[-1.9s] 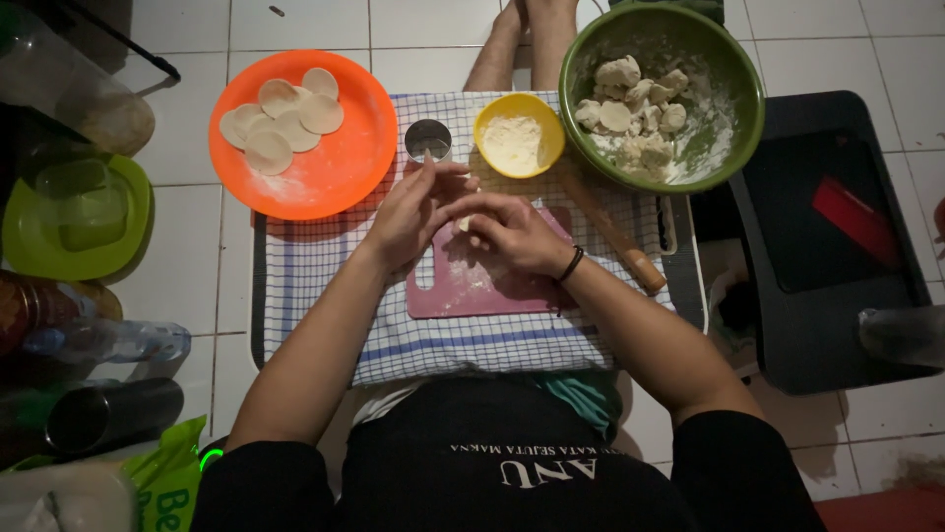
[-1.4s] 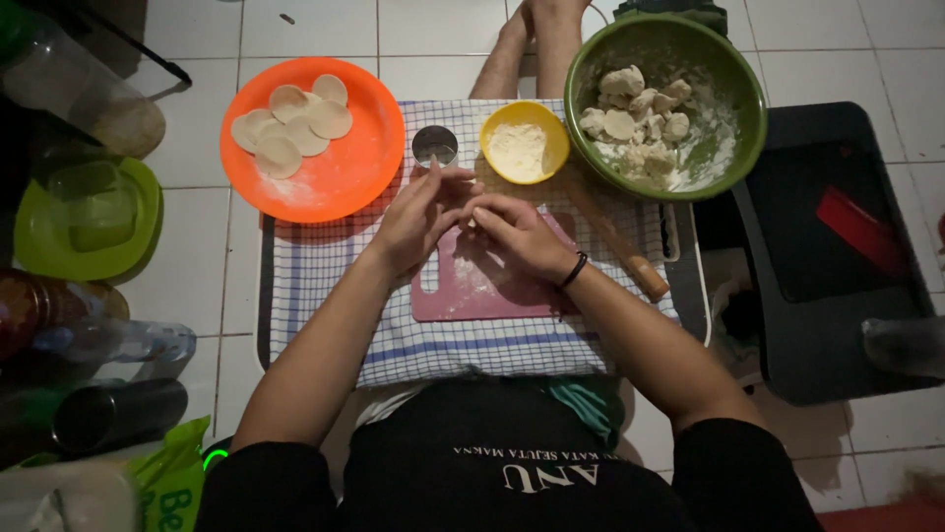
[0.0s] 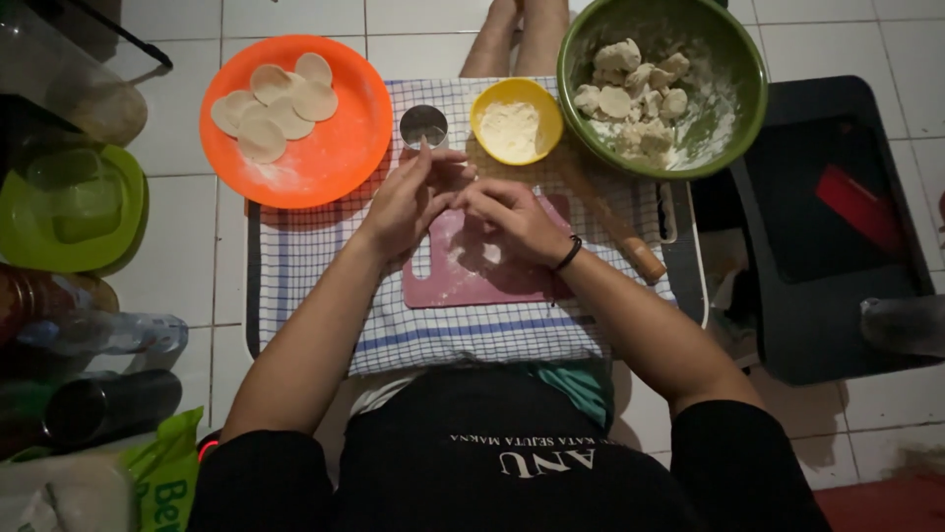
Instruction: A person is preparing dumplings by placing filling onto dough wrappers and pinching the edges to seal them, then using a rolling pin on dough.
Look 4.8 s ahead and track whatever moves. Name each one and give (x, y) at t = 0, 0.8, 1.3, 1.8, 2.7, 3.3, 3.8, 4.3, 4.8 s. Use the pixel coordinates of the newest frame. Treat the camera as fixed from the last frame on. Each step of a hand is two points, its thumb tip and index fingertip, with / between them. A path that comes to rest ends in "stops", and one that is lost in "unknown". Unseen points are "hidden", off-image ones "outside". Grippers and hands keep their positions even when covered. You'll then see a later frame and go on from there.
small piece of white dough: hidden (471, 191) (470, 190) (464, 193) (462, 213) (467, 203) (465, 201) (470, 184) (475, 192)
right hand: (473, 198)/(459, 207) (457, 212)/(445, 175) (455, 203)/(448, 157) (472, 188)/(447, 163) (465, 201)/(447, 206) (468, 196)/(445, 182) (467, 196)/(447, 189) (471, 186)/(479, 229) (453, 204)/(452, 177)

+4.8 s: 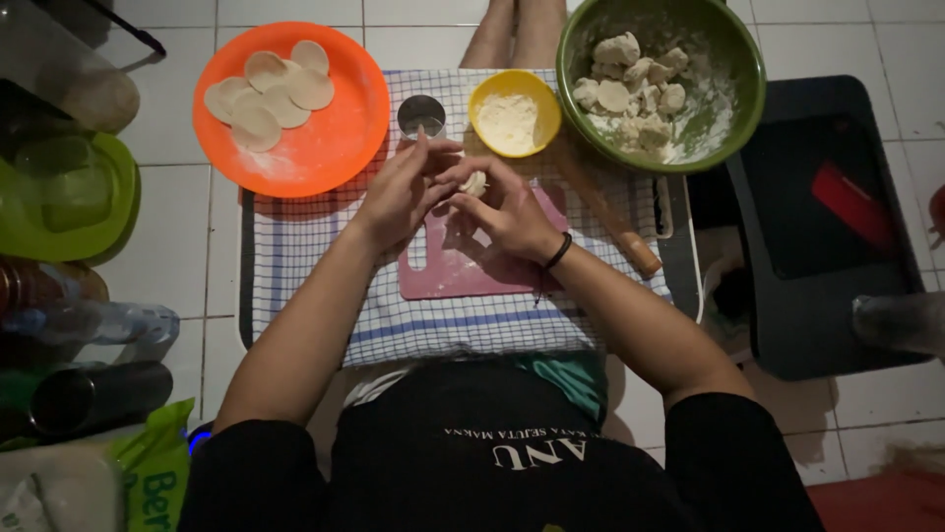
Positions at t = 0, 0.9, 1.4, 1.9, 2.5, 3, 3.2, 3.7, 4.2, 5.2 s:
right hand: (452, 196)/(451, 168) (465, 184)/(438, 174) (464, 193)/(448, 199) (458, 189)/(436, 173) (467, 191)/(472, 216) (447, 196)/(448, 165) (465, 182)/(448, 158) (466, 185)/(443, 167) (457, 195)/(444, 193) (459, 180)/(453, 153)

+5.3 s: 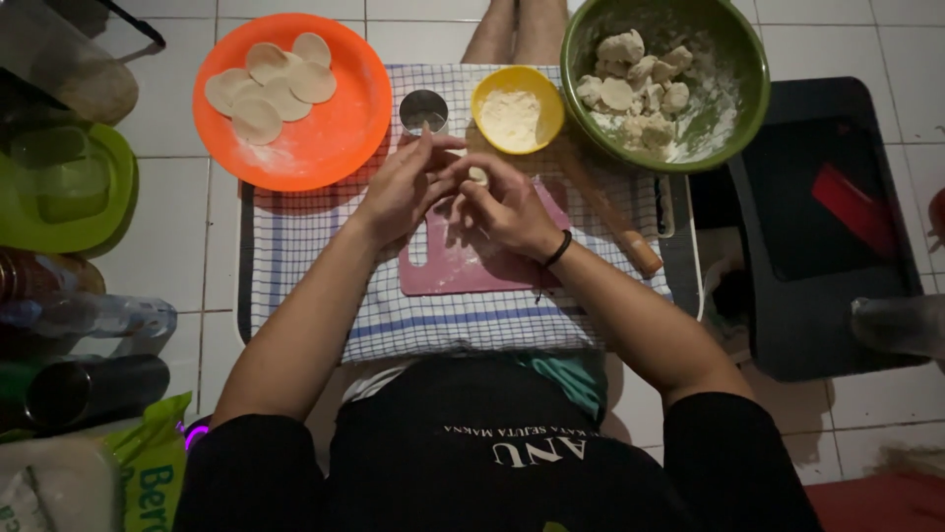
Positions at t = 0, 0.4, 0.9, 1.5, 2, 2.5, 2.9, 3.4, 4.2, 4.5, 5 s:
small piece of white dough: (475, 176) (474, 180) (472, 185) (470, 192) (466, 190) (470, 193) (475, 185) (471, 188) (464, 193) hidden hidden
right hand: (465, 184)/(451, 165) (452, 200)/(441, 210) (453, 194)/(439, 178) (455, 205)/(437, 172) (460, 195)/(444, 195) (452, 204)/(430, 177) (467, 187)/(447, 179) (460, 202)/(485, 236) (454, 199)/(446, 182) (459, 191)/(444, 180) (475, 188)/(459, 195)

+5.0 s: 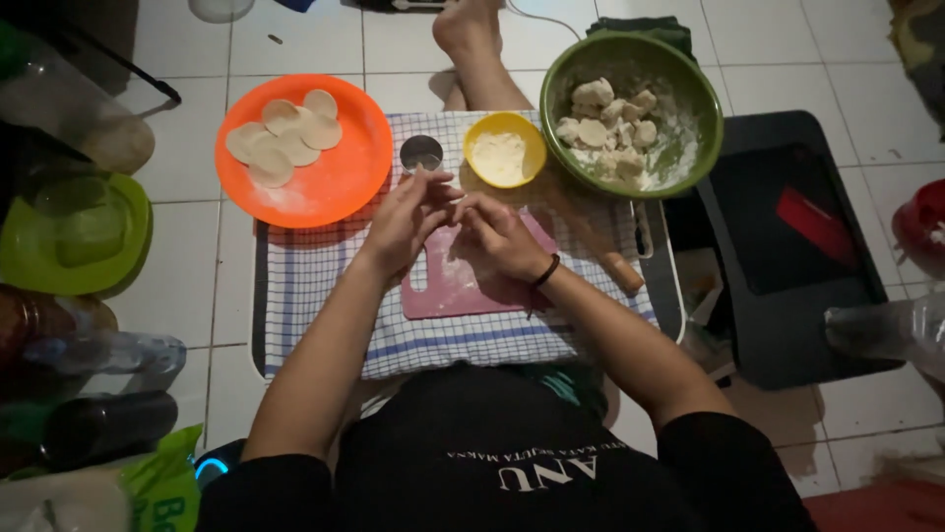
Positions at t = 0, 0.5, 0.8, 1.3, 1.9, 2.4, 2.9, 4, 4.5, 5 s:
small piece of white dough: hidden hidden (462, 209) hidden hidden (456, 184) hidden hidden (459, 198) (465, 192)
left hand: (415, 169)/(447, 174) (419, 174)/(447, 179) (418, 172)/(448, 175) (421, 168)/(449, 171) (419, 156)/(443, 157) (404, 148)/(437, 153) (420, 150)/(447, 152) (426, 161)/(451, 165) stops
right hand: (466, 215)/(451, 221) (460, 217)/(458, 224) (438, 228)/(434, 200) (457, 210)/(439, 202) (446, 205)/(429, 177) (447, 195)/(433, 184) (446, 189)/(444, 184) (456, 196)/(443, 190) (443, 209)/(437, 193) (442, 206)/(440, 184)

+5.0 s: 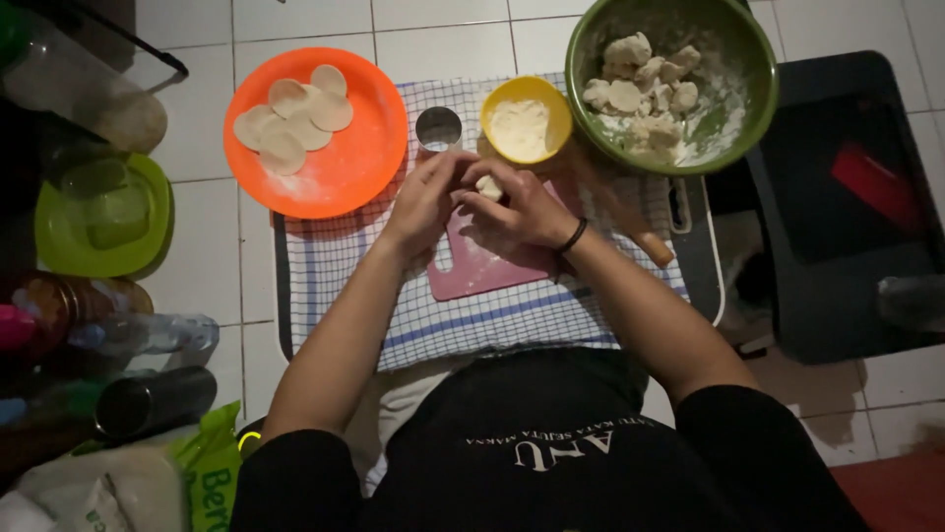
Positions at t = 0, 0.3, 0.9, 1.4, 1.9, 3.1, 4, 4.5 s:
right hand: (465, 201)/(463, 178) (480, 192)/(471, 186) (468, 205)/(462, 185) (485, 180)/(474, 168) (478, 197)/(474, 180) (479, 191)/(469, 177) (477, 187)/(463, 174) (465, 203)/(463, 188)

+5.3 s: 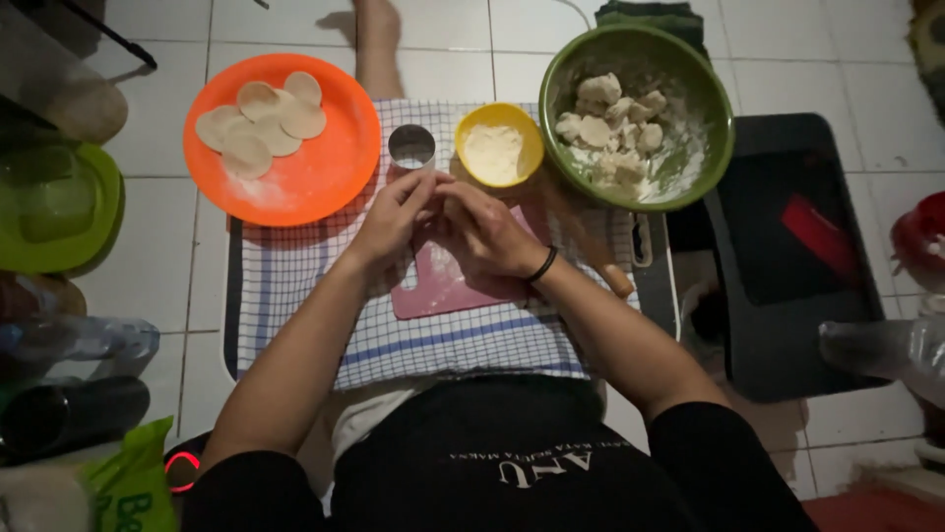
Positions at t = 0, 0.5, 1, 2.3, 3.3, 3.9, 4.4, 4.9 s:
left hand: (431, 177)/(449, 176) (428, 171)/(449, 173) (427, 172)/(449, 178) (464, 219)/(459, 180) (448, 199)/(442, 179) (445, 207)/(435, 195) (448, 206)/(448, 184) (444, 195)/(442, 182)
right hand: (445, 224)/(429, 194) (441, 222)/(425, 191) (430, 244)/(424, 216) (451, 229)/(451, 159) (436, 210)/(438, 176) (443, 208)/(438, 190) (443, 207)/(442, 198) (441, 210)/(443, 158)

